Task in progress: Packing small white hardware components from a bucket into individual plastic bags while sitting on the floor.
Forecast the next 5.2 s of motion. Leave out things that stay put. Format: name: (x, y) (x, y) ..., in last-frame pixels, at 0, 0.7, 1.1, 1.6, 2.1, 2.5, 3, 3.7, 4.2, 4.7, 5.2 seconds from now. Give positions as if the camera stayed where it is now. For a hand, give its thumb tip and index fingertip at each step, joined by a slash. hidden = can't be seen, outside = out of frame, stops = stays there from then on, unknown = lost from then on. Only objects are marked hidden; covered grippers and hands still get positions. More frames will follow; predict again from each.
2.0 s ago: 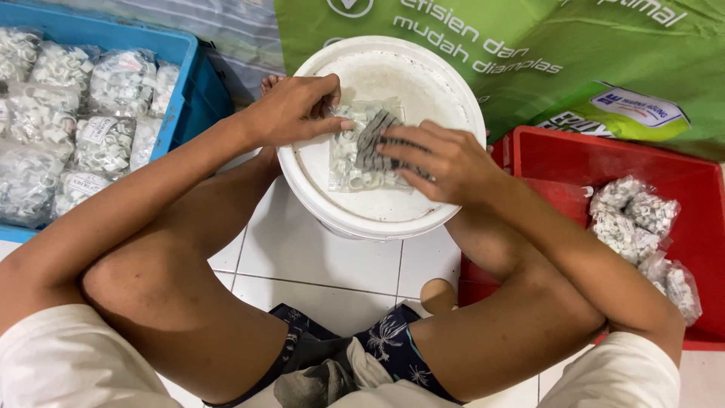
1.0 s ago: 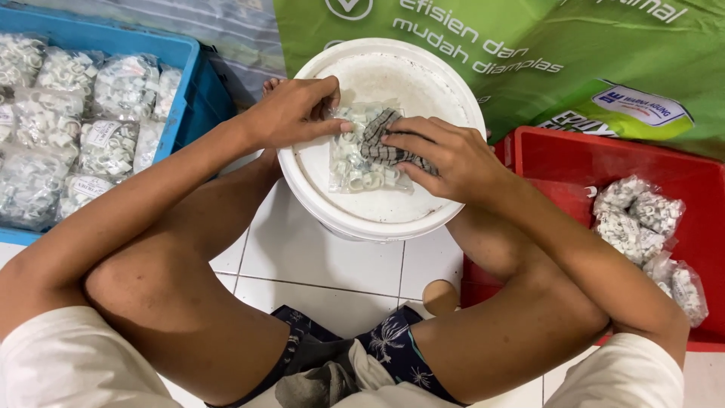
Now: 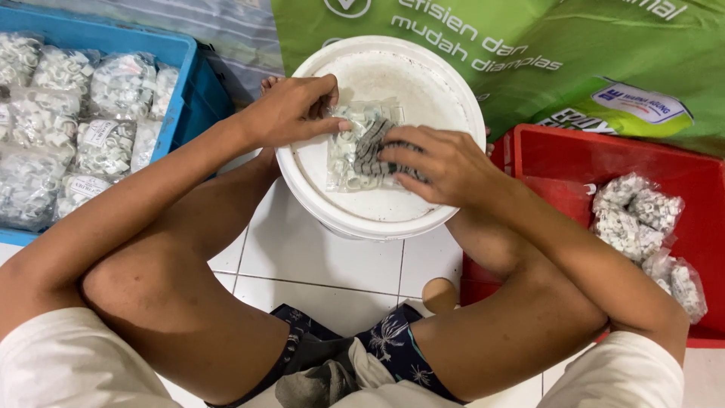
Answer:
gray striped cloth: (381, 150) (376, 162) (375, 161) (381, 156) (393, 126) (391, 114) (397, 124) (388, 129) (398, 117) (387, 138) (394, 127)
clear bag of white clips: (361, 145) (362, 145) (362, 144) (361, 144) (363, 132) (360, 127) (361, 130) (359, 130) (364, 131) (364, 146) (365, 147)
left hand: (348, 126)/(327, 109) (347, 126)/(330, 107) (347, 126)/(330, 106) (349, 126)/(330, 107) (357, 96)/(337, 87) (359, 81)/(348, 74) (356, 87)/(328, 103) (357, 91)/(349, 78) (357, 95)/(349, 86) (364, 112)/(359, 96) (364, 111)/(359, 95)
right hand: (394, 173)/(383, 157) (392, 184)/(380, 173) (389, 187)/(378, 174) (394, 179)/(383, 167) (392, 145)/(389, 121) (397, 137)/(387, 110) (401, 146)/(392, 119) (399, 151)/(385, 131) (403, 148)/(394, 114) (401, 164)/(391, 151) (402, 156)/(401, 134)

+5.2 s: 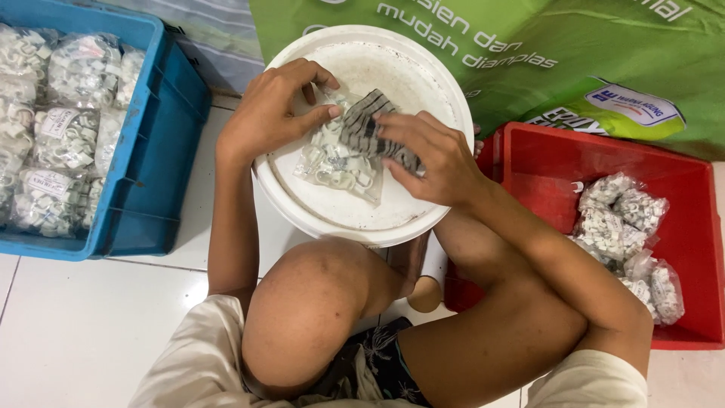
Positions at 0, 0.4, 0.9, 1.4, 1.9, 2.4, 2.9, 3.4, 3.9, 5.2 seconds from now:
gray striped cloth: (373, 128) (365, 134) (328, 160) (353, 115) (371, 104) (366, 115) (346, 115) (358, 104) (375, 121) (375, 106)
clear bag of white clips: (342, 148) (342, 149) (354, 136) (343, 149) (344, 144) (342, 147) (343, 150) (344, 146) stops
left hand: (340, 110)/(335, 91) (341, 109)/(334, 89) (336, 105)/(333, 92) (328, 95)/(334, 93) (331, 91)/(333, 91) (332, 92)/(334, 89) (320, 91)/(333, 89) (319, 89)/(331, 89) (322, 90)/(333, 89) (325, 90)/(330, 89)
right hand: (381, 159)/(379, 137) (393, 161)/(369, 147) (369, 182)/(332, 173) (391, 139)/(351, 122) (388, 128)/(371, 101) (387, 141)/(363, 120) (379, 138)/(347, 121) (381, 130)/(356, 108) (390, 142)/(377, 127) (392, 127)/(375, 113)

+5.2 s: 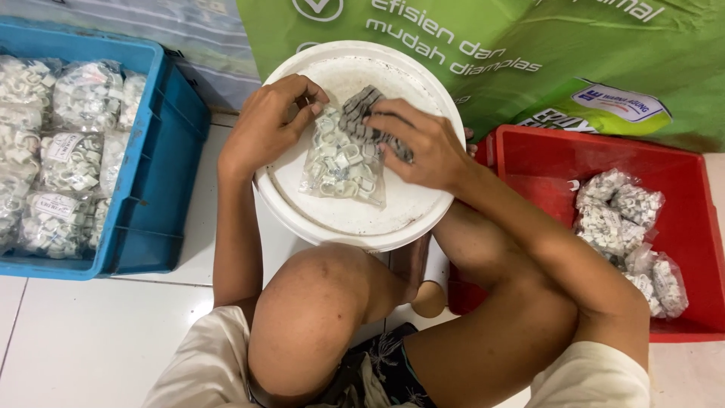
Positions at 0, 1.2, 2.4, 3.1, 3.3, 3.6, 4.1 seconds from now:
gray striped cloth: (368, 118) (344, 142) (354, 131) (363, 125) (348, 135) stops
right hand: (386, 137)/(368, 124) (368, 172)/(338, 157) (378, 151)/(353, 135) (379, 150)/(361, 124) (373, 161)/(349, 141) (374, 159)/(353, 139) (371, 158)/(353, 136)

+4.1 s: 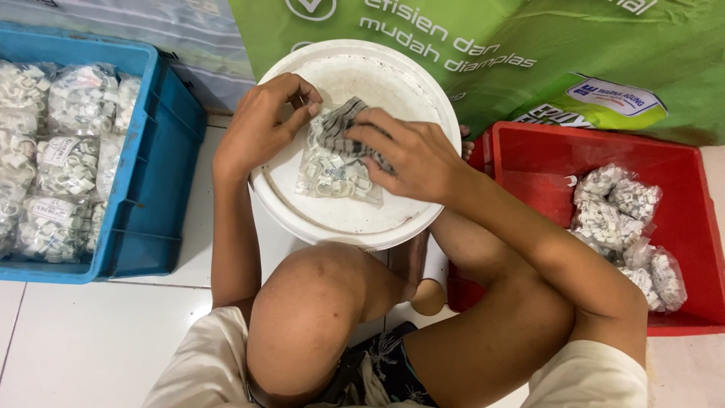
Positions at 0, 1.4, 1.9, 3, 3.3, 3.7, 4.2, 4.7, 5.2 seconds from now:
gray striped cloth: (346, 129) (344, 138) (342, 125) (349, 128) (344, 136) (346, 124) (340, 132) (337, 136) (372, 119)
right hand: (366, 155)/(348, 133) (365, 169)/(350, 152) (369, 148)/(349, 133) (366, 159)/(352, 141) (362, 164)/(346, 150) (366, 153)/(352, 135) (362, 162)/(339, 149) (355, 158)/(337, 140) (384, 148)/(368, 114)

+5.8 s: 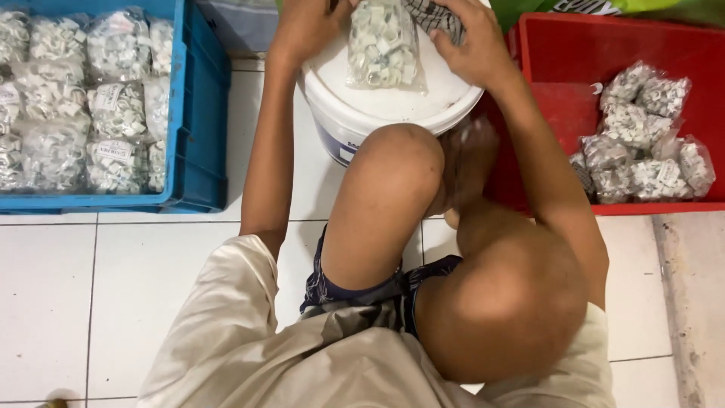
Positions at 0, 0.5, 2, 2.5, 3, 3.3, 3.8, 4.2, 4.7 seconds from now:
gray striped cloth: (432, 16) (406, 24) (360, 15) (397, 9) (392, 35) (403, 24) stops
clear bag of white clips: (383, 43) (381, 48) (370, 61) (372, 54) (373, 54) (374, 53) stops
left hand: outside/(335, 12) outside/(344, 3) (333, 18)/(338, 14) outside/(347, 12) outside/(348, 12) (352, 1)/(348, 13) outside/(349, 10) stops
right hand: (433, 30)/outside (411, 42)/(400, 11) (374, 27)/(361, 3) (392, 27)/(388, 4) (391, 54)/(387, 30) (398, 45)/(395, 20) (408, 42)/(400, 16) (415, 38)/(405, 16) (412, 42)/(402, 23)

